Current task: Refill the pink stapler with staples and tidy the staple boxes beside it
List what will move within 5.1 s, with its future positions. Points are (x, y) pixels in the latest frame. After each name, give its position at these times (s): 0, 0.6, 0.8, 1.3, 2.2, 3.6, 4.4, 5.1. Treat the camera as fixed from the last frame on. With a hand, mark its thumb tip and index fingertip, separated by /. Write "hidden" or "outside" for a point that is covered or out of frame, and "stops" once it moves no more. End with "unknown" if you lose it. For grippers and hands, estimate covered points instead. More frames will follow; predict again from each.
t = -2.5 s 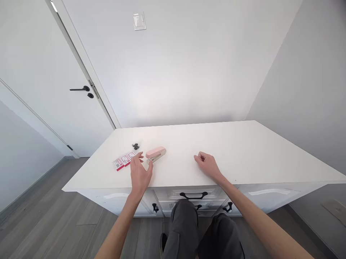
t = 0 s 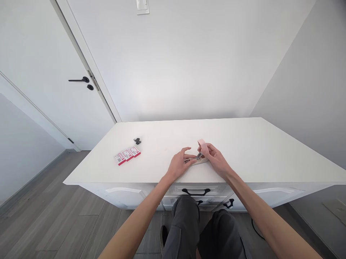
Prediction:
pink stapler: (200, 155) (198, 155) (198, 154) (196, 155) (193, 152) stops
red and white staple box: (135, 151) (135, 151) (135, 151) (135, 151) (135, 151) (137, 151) (155, 160) (170, 166)
left hand: (197, 161)/(193, 150) (188, 156)/(188, 151) (182, 155)/(183, 151) (181, 153)/(181, 148) (184, 155)/(176, 144) (142, 154)/(140, 146) (160, 167)/(161, 154) (172, 169)/(167, 162)
right hand: (203, 149)/(200, 148) (211, 144)/(210, 145) (212, 145)/(216, 142) (210, 149)/(211, 146) (211, 151)/(213, 146) (206, 168)/(196, 169) (203, 168)/(196, 168) (197, 166)/(194, 169)

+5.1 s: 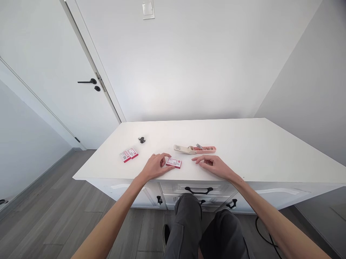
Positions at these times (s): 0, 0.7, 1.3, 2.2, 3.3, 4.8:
red and white staple box: (174, 163) (184, 163) (184, 163) (187, 156) (185, 157) (189, 159)
left hand: (175, 166)/(171, 159) (188, 169)/(183, 161) (188, 169)/(184, 160) (179, 162)/(185, 154) (173, 160)/(183, 154) (181, 160)/(183, 160)
right hand: (200, 163)/(197, 166) (197, 164)/(193, 164) (190, 160)/(192, 159) (196, 156)/(195, 156) (194, 158)/(194, 157) (197, 154)/(197, 153)

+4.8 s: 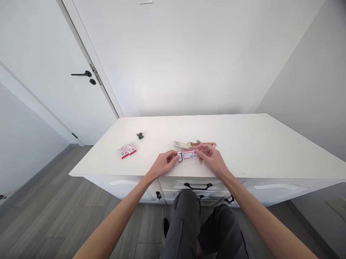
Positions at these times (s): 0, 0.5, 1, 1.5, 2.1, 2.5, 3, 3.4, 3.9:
red and white staple box: (188, 155) (188, 158) (187, 158) (154, 147) (149, 146) (142, 145) stops
strip of metal staples: hidden hidden hidden (180, 161) (180, 161) (180, 161) (180, 160) (183, 155) (191, 146)
left hand: (180, 156)/(182, 157) (183, 161)/(182, 161) (181, 158)/(181, 160) (147, 141)/(148, 148) (150, 148)/(153, 143) (157, 149)/(161, 143) (166, 153)/(177, 142) (166, 154)/(178, 145) (167, 155)/(178, 149)
right hand: (196, 150)/(197, 149) (194, 155)/(193, 153) (194, 155)/(193, 153) (194, 155)/(194, 154) (193, 156)/(193, 156) (185, 162)/(185, 159) (181, 161)/(182, 161) (185, 156)/(185, 156) (194, 149)/(192, 149)

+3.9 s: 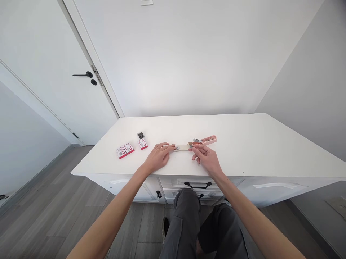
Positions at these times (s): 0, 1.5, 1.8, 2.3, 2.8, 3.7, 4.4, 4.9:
strip of metal staples: (190, 145) (191, 144) (195, 141) (199, 139) (200, 140) (196, 141) hidden hidden
right hand: (193, 148)/(192, 148) (196, 146)/(194, 145) (199, 144)/(195, 143) (201, 138)/(197, 139) (200, 140)/(199, 139) (198, 140)/(197, 142) (197, 143)/(194, 143) (207, 144)/(210, 137)

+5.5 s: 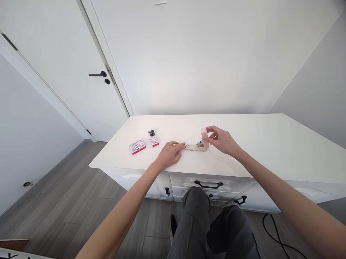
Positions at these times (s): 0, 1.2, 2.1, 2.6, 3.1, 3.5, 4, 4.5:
red and white staple box: (154, 141) (154, 141) (156, 143) (175, 141) (191, 147) (193, 146) (197, 150) (199, 151)
left hand: (179, 152)/(187, 147) (179, 152)/(187, 146) (172, 147)/(170, 137) (178, 151)/(181, 139) (185, 157)/(193, 142) (185, 154)/(191, 146) (186, 154)/(197, 149) (149, 146)/(145, 139)
right hand: (203, 138)/(204, 132) (202, 149)/(203, 146) (200, 154)/(206, 139) (213, 140)/(210, 138) (209, 142)/(207, 141) (203, 147)/(205, 141) (204, 147)/(205, 141) (209, 142)/(207, 141)

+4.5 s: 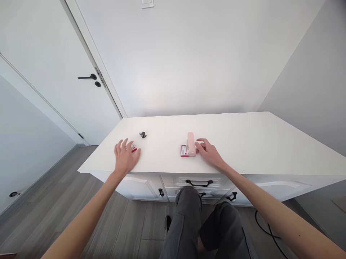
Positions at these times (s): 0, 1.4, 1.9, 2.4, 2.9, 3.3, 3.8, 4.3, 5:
red and white staple box: (133, 147) (183, 148) (186, 147) hidden hidden hidden hidden hidden hidden
red and white staple box: (124, 149) (176, 149) (182, 145) (184, 146) stops
black binder clips: (143, 135) (143, 135) (143, 135) (143, 135) (143, 135) (143, 135) (145, 135) (165, 137) (184, 138)
left hand: (139, 149)/(135, 142) (183, 155)/(181, 139) (192, 153)/(185, 133) (180, 143)/(179, 136) (184, 140)/(180, 135) (168, 138)/(165, 132) (149, 140)/(145, 132) (162, 144)/(165, 133) (176, 148)/(180, 131)

